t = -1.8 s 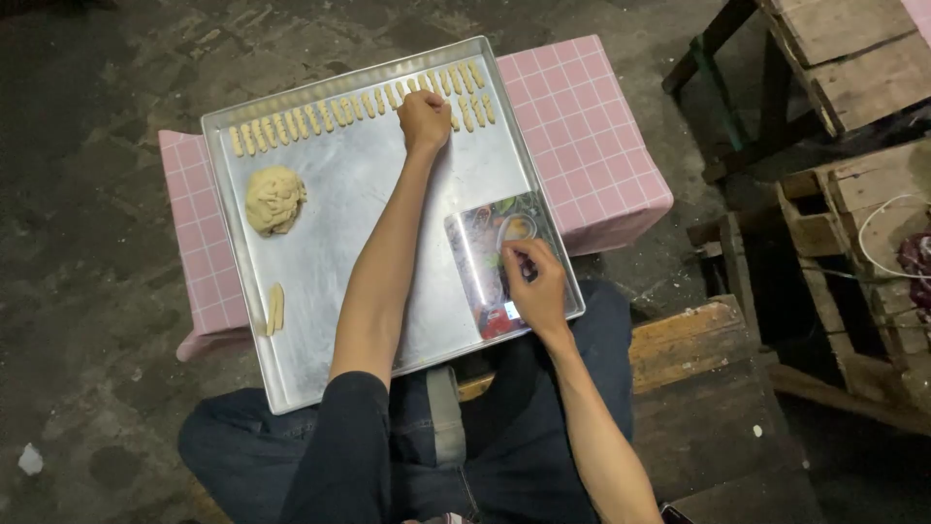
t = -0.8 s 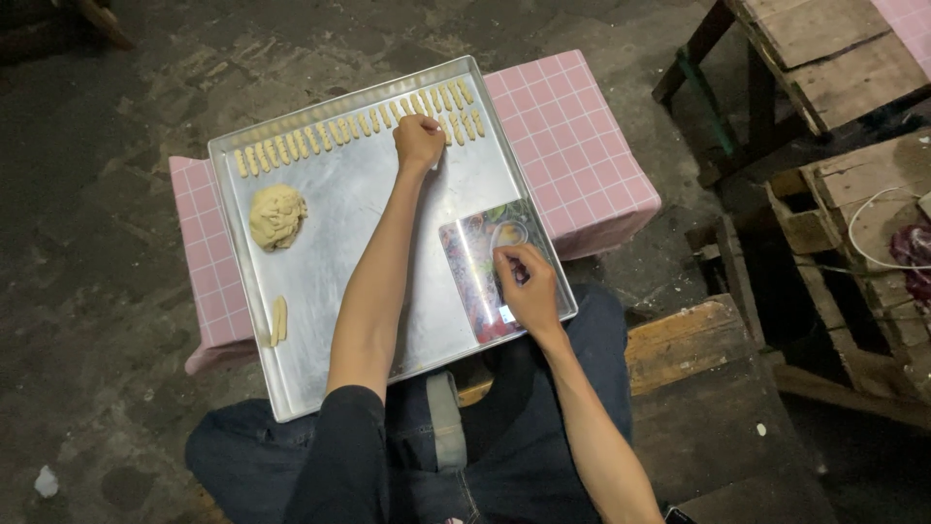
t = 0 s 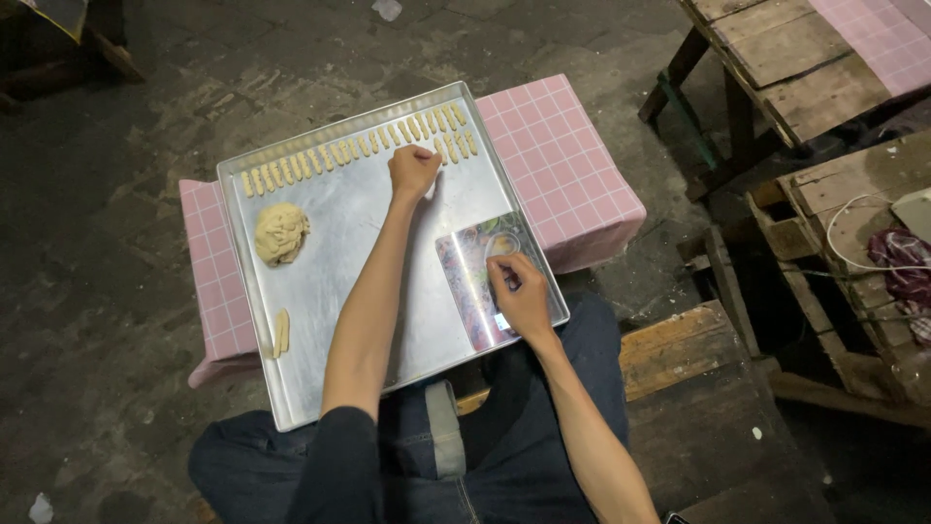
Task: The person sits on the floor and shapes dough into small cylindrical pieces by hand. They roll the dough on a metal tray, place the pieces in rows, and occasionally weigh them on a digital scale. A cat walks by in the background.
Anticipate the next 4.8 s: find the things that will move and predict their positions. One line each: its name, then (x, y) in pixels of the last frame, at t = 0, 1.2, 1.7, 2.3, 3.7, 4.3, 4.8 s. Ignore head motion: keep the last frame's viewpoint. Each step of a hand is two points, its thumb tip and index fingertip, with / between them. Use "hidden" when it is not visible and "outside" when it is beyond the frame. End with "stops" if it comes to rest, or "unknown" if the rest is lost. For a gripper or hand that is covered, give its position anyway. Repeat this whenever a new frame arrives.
thin dough strip: (285, 330) hidden (430, 317) (514, 284) (378, 321) (377, 317) (371, 317)
left hand: (438, 160)/(432, 155) (289, 329)/(283, 338) (418, 320)/(424, 317) (428, 293)/(427, 280) (369, 349)/(363, 339) (378, 320)/(377, 321) (375, 321)/(369, 322)
right hand: (489, 266)/(486, 266) (448, 305)/(447, 304) (436, 337)/(425, 302) (530, 279)/(525, 259) (408, 341)/(397, 325) (383, 317)/(382, 318) (382, 315)/(379, 317)

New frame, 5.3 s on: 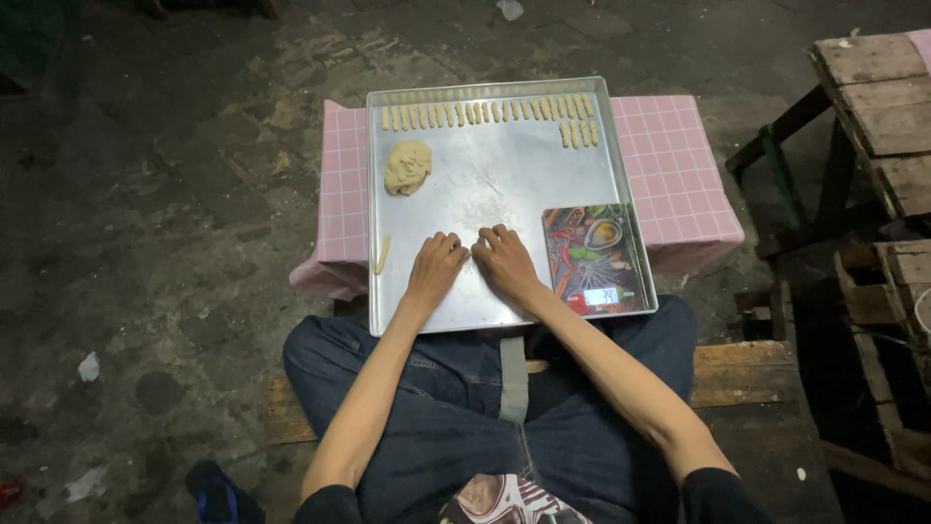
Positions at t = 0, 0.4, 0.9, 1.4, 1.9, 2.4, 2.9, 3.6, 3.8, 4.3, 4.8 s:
thin dough strip: (470, 249) (464, 244) (496, 231) (500, 237) (504, 242) (508, 247) (486, 238) (474, 241) (470, 242) (487, 233) (503, 225)
left hand: (470, 253)/(464, 256) (462, 247)/(457, 250) (494, 255)/(485, 218) (517, 260)/(496, 228) (511, 209)/(492, 182) (506, 276)/(501, 238) (512, 260)/(496, 227) (498, 256)/(500, 217) (505, 284)/(498, 240) (506, 210)/(490, 185) (512, 230)/(497, 201)
right hand: (476, 252)/(479, 256) (469, 249)/(471, 251) (505, 243)/(500, 230) (526, 256)/(526, 243) (519, 263)/(521, 248) (506, 268)/(507, 248) (513, 270)/(513, 249) (471, 251)/(485, 220) (476, 275)/(491, 241) (516, 274)/(528, 243) (504, 278)/(517, 247)

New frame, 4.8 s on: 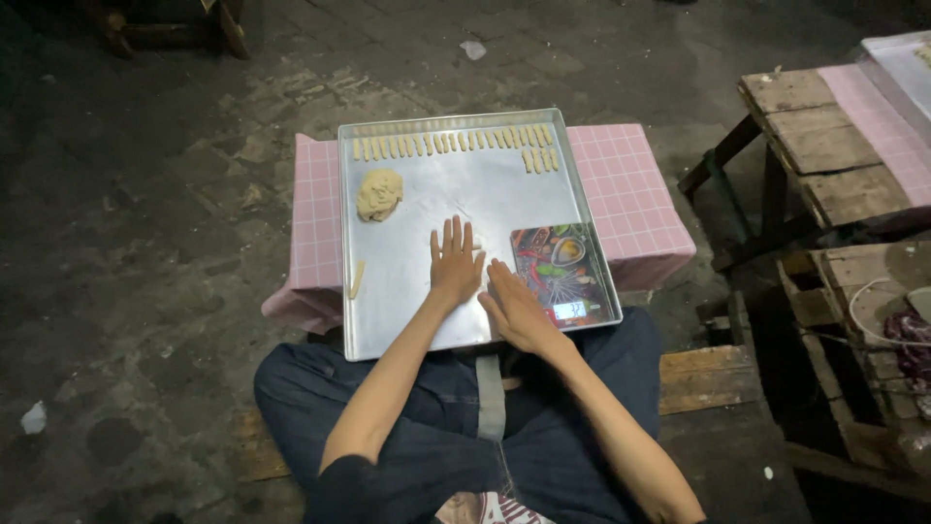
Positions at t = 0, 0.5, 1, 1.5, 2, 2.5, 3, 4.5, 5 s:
thin dough strip: (474, 249) (458, 270) (460, 268) (462, 266) (470, 258) (477, 250) hidden (452, 268) (453, 269)
left hand: (483, 253)/(468, 226) (480, 304)/(476, 266) (474, 224)/(461, 205) (487, 293)/(477, 258) (480, 229)/(464, 208) (485, 253)/(467, 228) (483, 252)/(467, 227) (453, 272)/(450, 267) (449, 272)/(447, 272)
right hand: (477, 298)/(488, 268) (475, 303)/(487, 275) (491, 298)/(502, 271) (476, 299)/(485, 271) (500, 286)/(511, 260) (478, 293)/(489, 265) (490, 294)/(502, 265) (457, 273)/(454, 270) (458, 271)/(457, 272)

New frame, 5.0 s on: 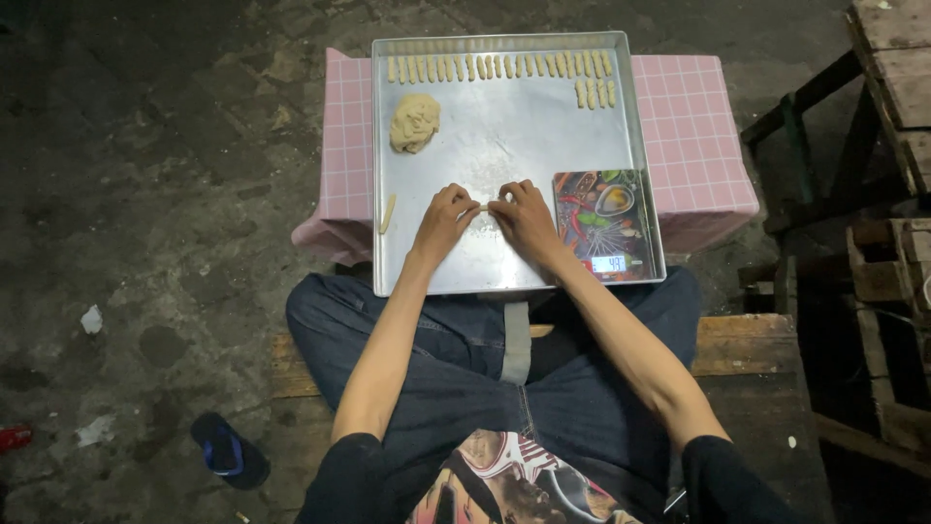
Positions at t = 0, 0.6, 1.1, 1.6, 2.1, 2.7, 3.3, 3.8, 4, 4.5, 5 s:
thin dough strip: (484, 207) (491, 203) (490, 199) (491, 191) (493, 183) (492, 188) (491, 193) (496, 185) (498, 183) (498, 188) (497, 193)
left hand: (481, 210)/(478, 209) (482, 210)/(486, 209) (485, 203)/(484, 201) (504, 180)/(493, 152) (512, 197)/(505, 164) (517, 145)/(498, 123) (521, 223)/(514, 185) (513, 153)/(497, 130) (521, 194)/(513, 167) (519, 154)/(502, 132) (522, 219)/(515, 188)
right hand: (491, 209)/(489, 210) (498, 204)/(499, 208) (495, 200)/(497, 203) (482, 186)/(494, 162) (513, 193)/(521, 167) (532, 197)/(541, 169) (514, 206)/(522, 180) (541, 203)/(549, 175) (527, 208)/(536, 180) (539, 208)/(552, 176) (522, 210)/(534, 180)

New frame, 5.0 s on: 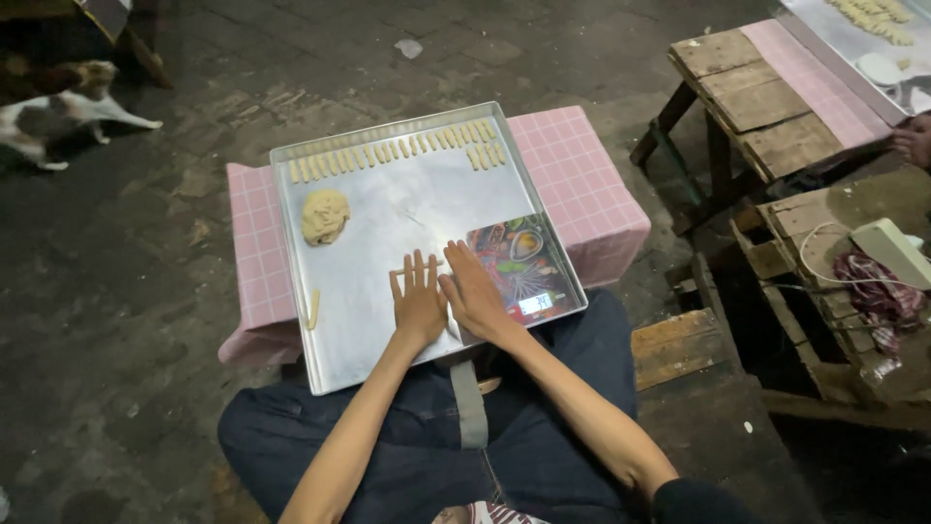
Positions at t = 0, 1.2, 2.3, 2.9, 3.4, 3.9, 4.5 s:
thin dough strip: (416, 268) (423, 282) hidden (415, 279) (411, 271) (410, 264) (411, 294)
left hand: (444, 286)/(432, 259) (442, 284)/(421, 250) (431, 229)/(404, 207) (443, 276)/(427, 245) (442, 255)/(423, 230) (442, 241)/(418, 219) (441, 304)/(425, 267)

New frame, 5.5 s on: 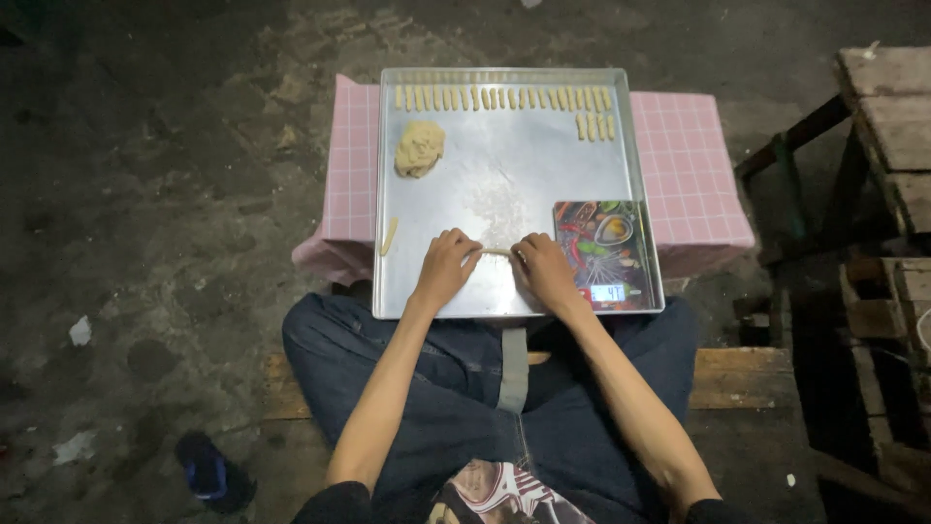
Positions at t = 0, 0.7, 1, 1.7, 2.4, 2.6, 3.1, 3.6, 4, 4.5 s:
thin dough strip: (496, 252) (508, 244) (511, 245) (511, 272) (509, 260) (512, 265) (513, 255) stops
left hand: (480, 255)/(480, 251) (487, 243)/(486, 234) (486, 239)/(488, 230) (503, 250)/(505, 241) (516, 267)/(512, 252) (519, 276)/(516, 257) (516, 258)/(515, 249) (516, 263)/(517, 251) (508, 257)/(506, 247) (510, 259)/(508, 248)
right hand: (513, 258)/(513, 255) (533, 256)/(531, 244) (539, 248)/(534, 237) (522, 251)/(522, 245) (519, 254)/(518, 252) (525, 249)/(522, 248) (525, 255)/(522, 253) (525, 258)/(525, 257) (519, 261)/(518, 251) (523, 259)/(527, 251)

